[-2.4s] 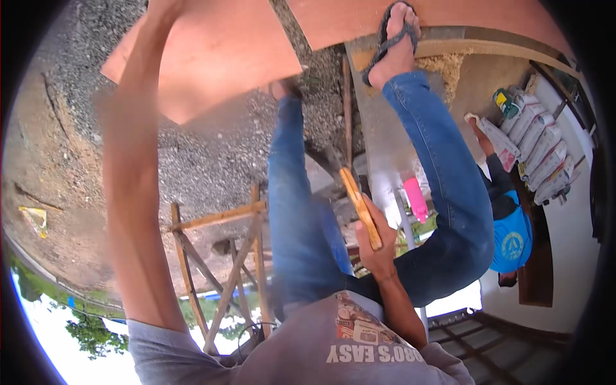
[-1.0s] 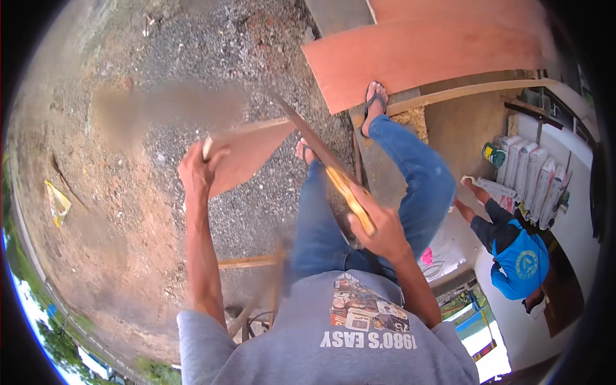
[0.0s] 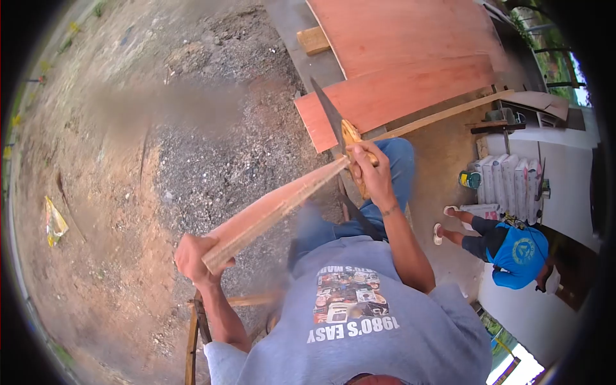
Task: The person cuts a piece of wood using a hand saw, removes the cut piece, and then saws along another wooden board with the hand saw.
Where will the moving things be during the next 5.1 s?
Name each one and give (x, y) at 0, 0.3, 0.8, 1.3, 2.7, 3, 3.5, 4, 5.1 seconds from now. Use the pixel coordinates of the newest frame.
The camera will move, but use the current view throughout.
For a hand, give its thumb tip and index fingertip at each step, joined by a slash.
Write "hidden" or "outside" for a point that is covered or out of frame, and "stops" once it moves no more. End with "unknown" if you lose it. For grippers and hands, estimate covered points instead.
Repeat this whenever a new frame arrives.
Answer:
hand saw with yellow wooden handle: (342, 130) (339, 154) (382, 174) (390, 244) (463, 260) (468, 258) (429, 270) (436, 251) (424, 268)
small square plywood piece: (274, 210) (281, 233) (302, 238) (332, 218) (451, 163) (473, 192) (483, 243) (480, 267) (423, 302)
left hand: (239, 260)/(214, 240) (257, 280)/(248, 273) (297, 286)/(296, 277) (329, 262)/(312, 245) (469, 154)/(463, 150) (497, 190)/(491, 184) (500, 236)/(497, 230) (492, 262)/(491, 262) (441, 298)/(440, 301)
right hand: (353, 152)/(349, 154) (368, 157)/(363, 164) (390, 189)/(389, 186) (388, 250)/(389, 241) (450, 256)/(454, 254) (465, 259)/(467, 257) (431, 270)/(425, 272) (436, 256)/(430, 254) (422, 274)/(416, 270)

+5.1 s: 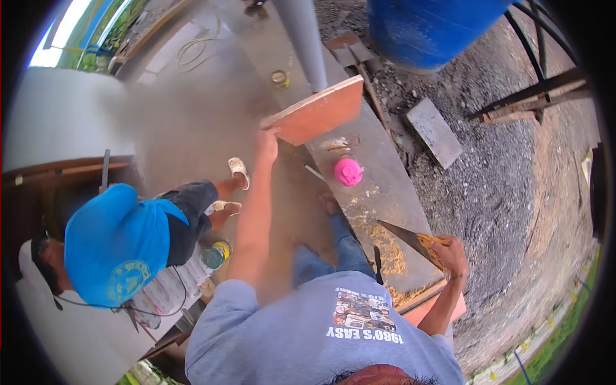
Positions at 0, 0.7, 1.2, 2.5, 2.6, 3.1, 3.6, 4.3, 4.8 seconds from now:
hand saw with yellow wooden handle: (416, 242) (369, 249) (244, 360) outside outside outside outside outside outside
long narrow plywood board: (433, 310) (433, 310) (433, 310) (433, 310) (433, 310) (433, 310) (433, 310) (306, 368) (297, 366)
left hand: (281, 127)/(279, 119) (296, 269)/(297, 269) (333, 330)/(336, 327) (266, 384)/(264, 381) outside/(263, 384) (268, 344)/(263, 338) (274, 359)/(271, 350) (329, 374)/(339, 377) (329, 375)/(335, 374)
right hand: (433, 243)/(436, 241) (361, 236)/(370, 232) (241, 356)/(239, 349) outside outside outside outside (280, 360)/(281, 356) (285, 359)/(291, 354)

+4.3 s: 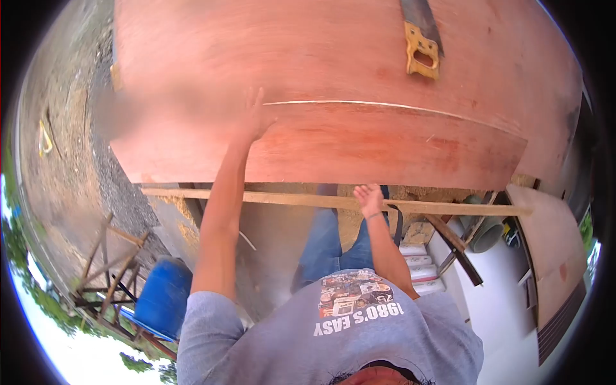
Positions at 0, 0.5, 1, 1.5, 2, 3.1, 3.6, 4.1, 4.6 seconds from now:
long narrow plywood board: (332, 142) (348, 146) (351, 165) (385, 227) (528, 362) hidden hidden (192, 285) (240, 261)
left hand: (277, 119)/(261, 91) (283, 109)/(270, 101) (342, 150)/(320, 137) unknown
right hand: (374, 179)/(369, 180) (360, 181)/(349, 170) (418, 215)/(410, 200) (529, 305)/(536, 281) unknown

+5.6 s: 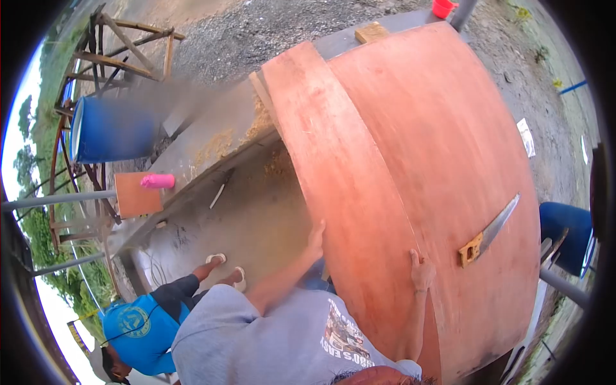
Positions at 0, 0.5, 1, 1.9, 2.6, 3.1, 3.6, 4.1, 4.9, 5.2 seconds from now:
hand saw with yellow wooden handle: (487, 234) (487, 234) (487, 234) (487, 234) (435, 217) (391, 288) (392, 291) (365, 248) (349, 209) (345, 224)
long narrow plywood board: (356, 207) (330, 158) (325, 137) (338, 175) (325, 142) (332, 139) (329, 136) (311, 122) (311, 171) (305, 153)
left hand: (324, 219)/(327, 217) (301, 156)/(304, 159) (294, 130)/(289, 142) (294, 127)/(294, 137) (292, 127)/(292, 139) (292, 121)/(295, 133) (293, 125)/(296, 137) (277, 119)/(280, 129) (264, 135)/(267, 145) (264, 132)/(268, 142)
right hand: (413, 249)/(418, 261) (381, 169)/(388, 181) (369, 139)/(376, 144) (458, 245)/(472, 247) (405, 239)/(411, 245) (367, 282)/(371, 292) (363, 278)/(367, 290) (336, 244)/(340, 257) (312, 228)/(316, 234) (307, 241)/(313, 246)

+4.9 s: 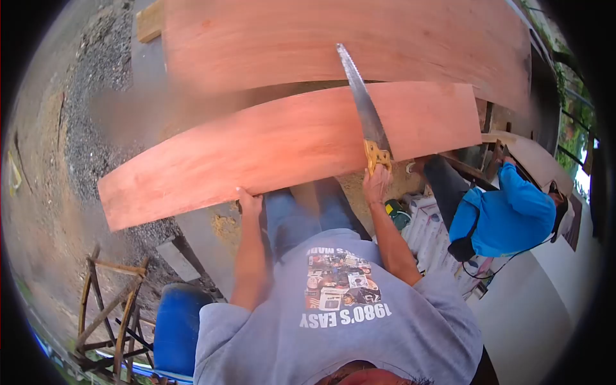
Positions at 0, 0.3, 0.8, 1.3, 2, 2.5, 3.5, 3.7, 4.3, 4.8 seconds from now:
hand saw with yellow wooden handle: (371, 127) (375, 136) (294, 147) (257, 181) (295, 262) (232, 301) (77, 252) (67, 246) (81, 218) (82, 202)
long narrow plywood board: (294, 142) (272, 144) (209, 161) (223, 156) (223, 156) (223, 156) (223, 156) (223, 156) (180, 169) (176, 173)
left hand: (237, 186)/(247, 184) (234, 186)/(245, 182) (190, 196)/(202, 192) (198, 214)/(202, 208) (238, 275)/(249, 267) (194, 308)/(191, 296) (147, 248)/(143, 236) (124, 204)/(120, 191) (126, 155)/(127, 152) (125, 156)/(127, 156)
right hand: (367, 170)/(375, 168) (373, 177)/(381, 174) (321, 189)/(328, 182) (308, 215)/(310, 208) (307, 255)/(311, 250) (263, 280)/(268, 277) (122, 260)/(125, 251) (115, 263)/(117, 253) (109, 258)/(114, 244) (111, 227)/(114, 216)

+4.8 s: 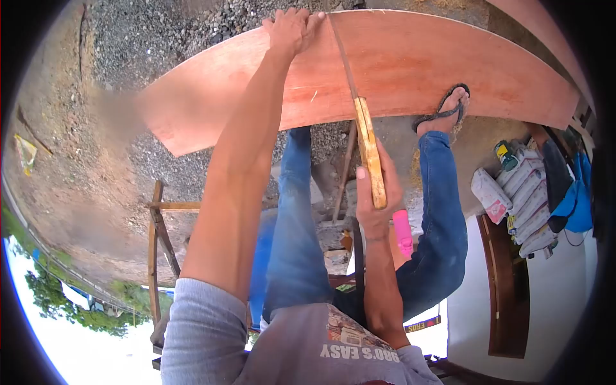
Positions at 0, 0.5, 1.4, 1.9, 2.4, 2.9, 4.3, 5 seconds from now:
hand saw with yellow wooden handle: (358, 101) (351, 106) (367, 72) (347, 54) (344, 59) (345, 95) (360, 148) (355, 130)
long narrow plywood board: (361, 65) (360, 66) (353, 68) (347, 71) (341, 73) (350, 70) stops
right hand: (361, 168)/(379, 142) (354, 173)/(370, 146) (371, 128)/(384, 106) (352, 92)/(364, 72) (346, 100)/(360, 79) (349, 151)/(364, 125) (357, 228)/(378, 198) (358, 192)/(376, 165)

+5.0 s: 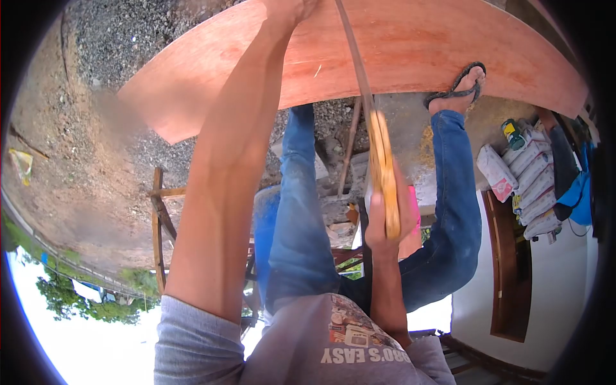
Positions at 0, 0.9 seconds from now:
hand saw with yellow wooden handle: (372, 111) (352, 57)
right hand: (375, 183)/(395, 152) (355, 118)/(375, 89)

